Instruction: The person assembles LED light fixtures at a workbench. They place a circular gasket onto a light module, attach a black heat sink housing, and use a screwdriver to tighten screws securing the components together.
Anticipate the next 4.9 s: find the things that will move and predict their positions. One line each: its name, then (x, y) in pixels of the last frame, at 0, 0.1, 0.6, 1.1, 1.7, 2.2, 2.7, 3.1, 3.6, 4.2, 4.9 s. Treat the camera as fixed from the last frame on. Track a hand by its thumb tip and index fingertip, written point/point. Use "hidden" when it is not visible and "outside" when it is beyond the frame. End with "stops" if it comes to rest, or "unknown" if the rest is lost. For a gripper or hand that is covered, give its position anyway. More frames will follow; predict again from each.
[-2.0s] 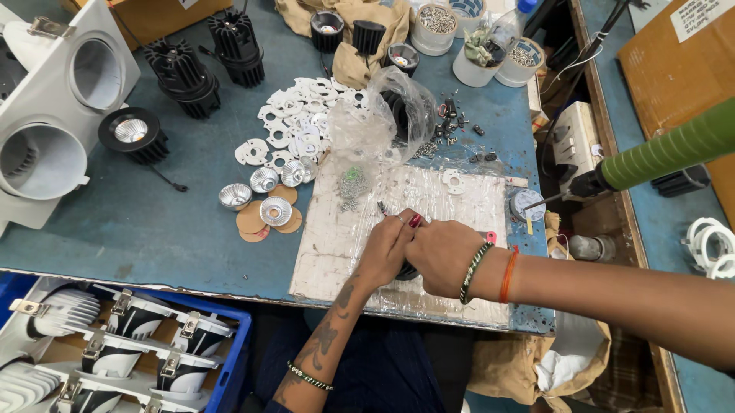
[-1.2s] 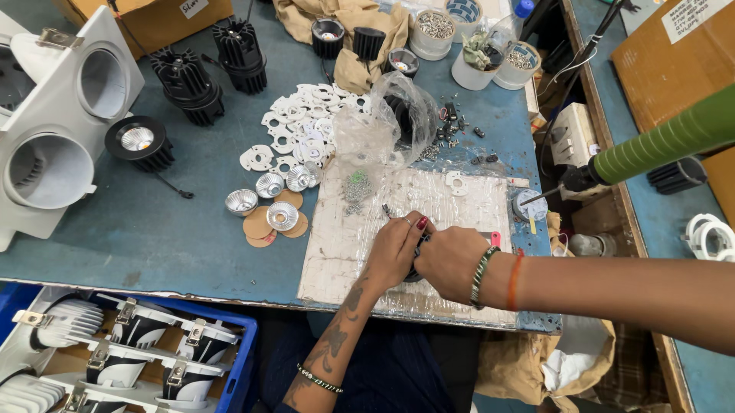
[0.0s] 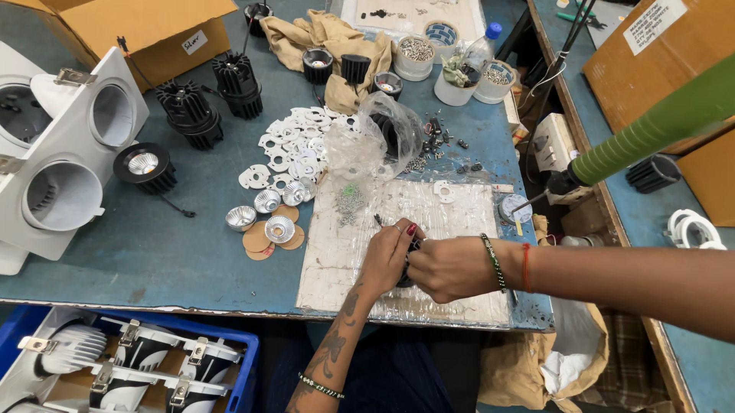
right hand: (446, 277)/(449, 265) (450, 276)/(455, 265) (440, 277)/(427, 260) (437, 281)/(447, 278) (435, 274)/(434, 261) (438, 279)/(434, 268) (435, 291)/(445, 289) (425, 273)/(417, 255) (435, 281)/(433, 275) (436, 295)/(451, 292) (439, 282)/(440, 272)

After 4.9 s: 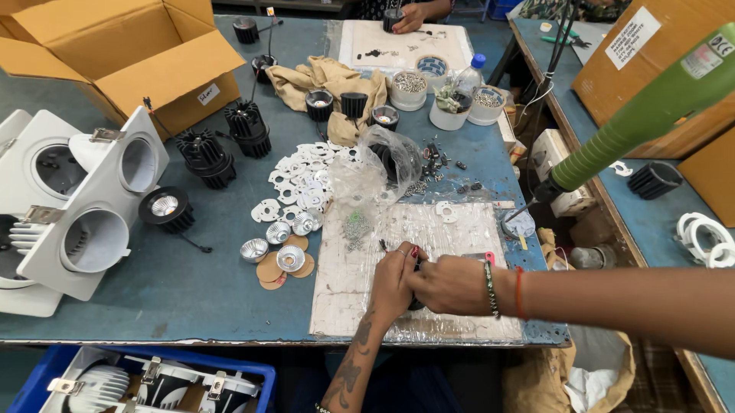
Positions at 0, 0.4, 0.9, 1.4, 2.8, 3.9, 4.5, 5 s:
black LED light module with finned heat sink: (415, 296) (414, 282) (420, 285) (437, 288) (390, 270) (369, 260) (377, 266) (415, 285)
green-handled screwdriver: hidden hidden (440, 290) (469, 261) (414, 300) (424, 263) (423, 273) (428, 277)
left hand: (412, 252)/(420, 259) (411, 249)/(420, 254) (411, 251)/(419, 257) (454, 306)/(447, 260) (358, 258)/(381, 250) (339, 261)/(380, 256) (345, 261)/(393, 265) (387, 269)/(392, 265)
right hand: (443, 295)/(443, 285) (440, 305)/(454, 299) (451, 296)/(460, 292) (492, 273)/(482, 257) (401, 305)/(395, 261) (419, 262)/(424, 239) (407, 280)/(413, 246) (404, 306)/(413, 250)

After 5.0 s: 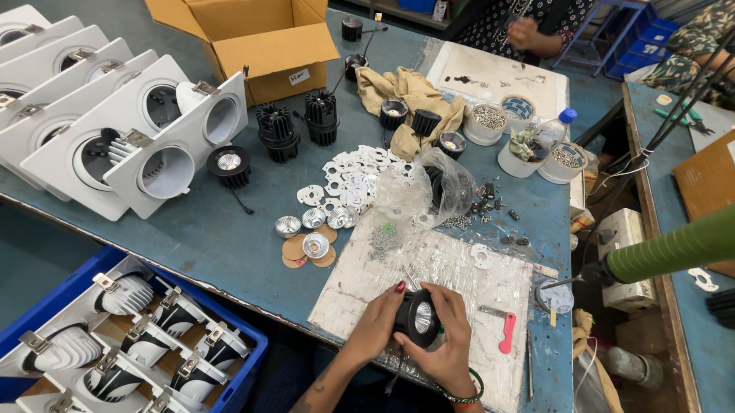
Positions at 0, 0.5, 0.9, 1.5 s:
black LED light module with finned heat sink: (417, 318) (413, 316) (411, 306) (407, 296)
left hand: (395, 291)/(403, 289) (399, 306)/(402, 290) (407, 303)/(405, 286) (404, 313)/(398, 277)
right hand: (396, 334)/(425, 282) (399, 332)/(424, 283) (410, 322)/(431, 273) (424, 325)/(434, 283)

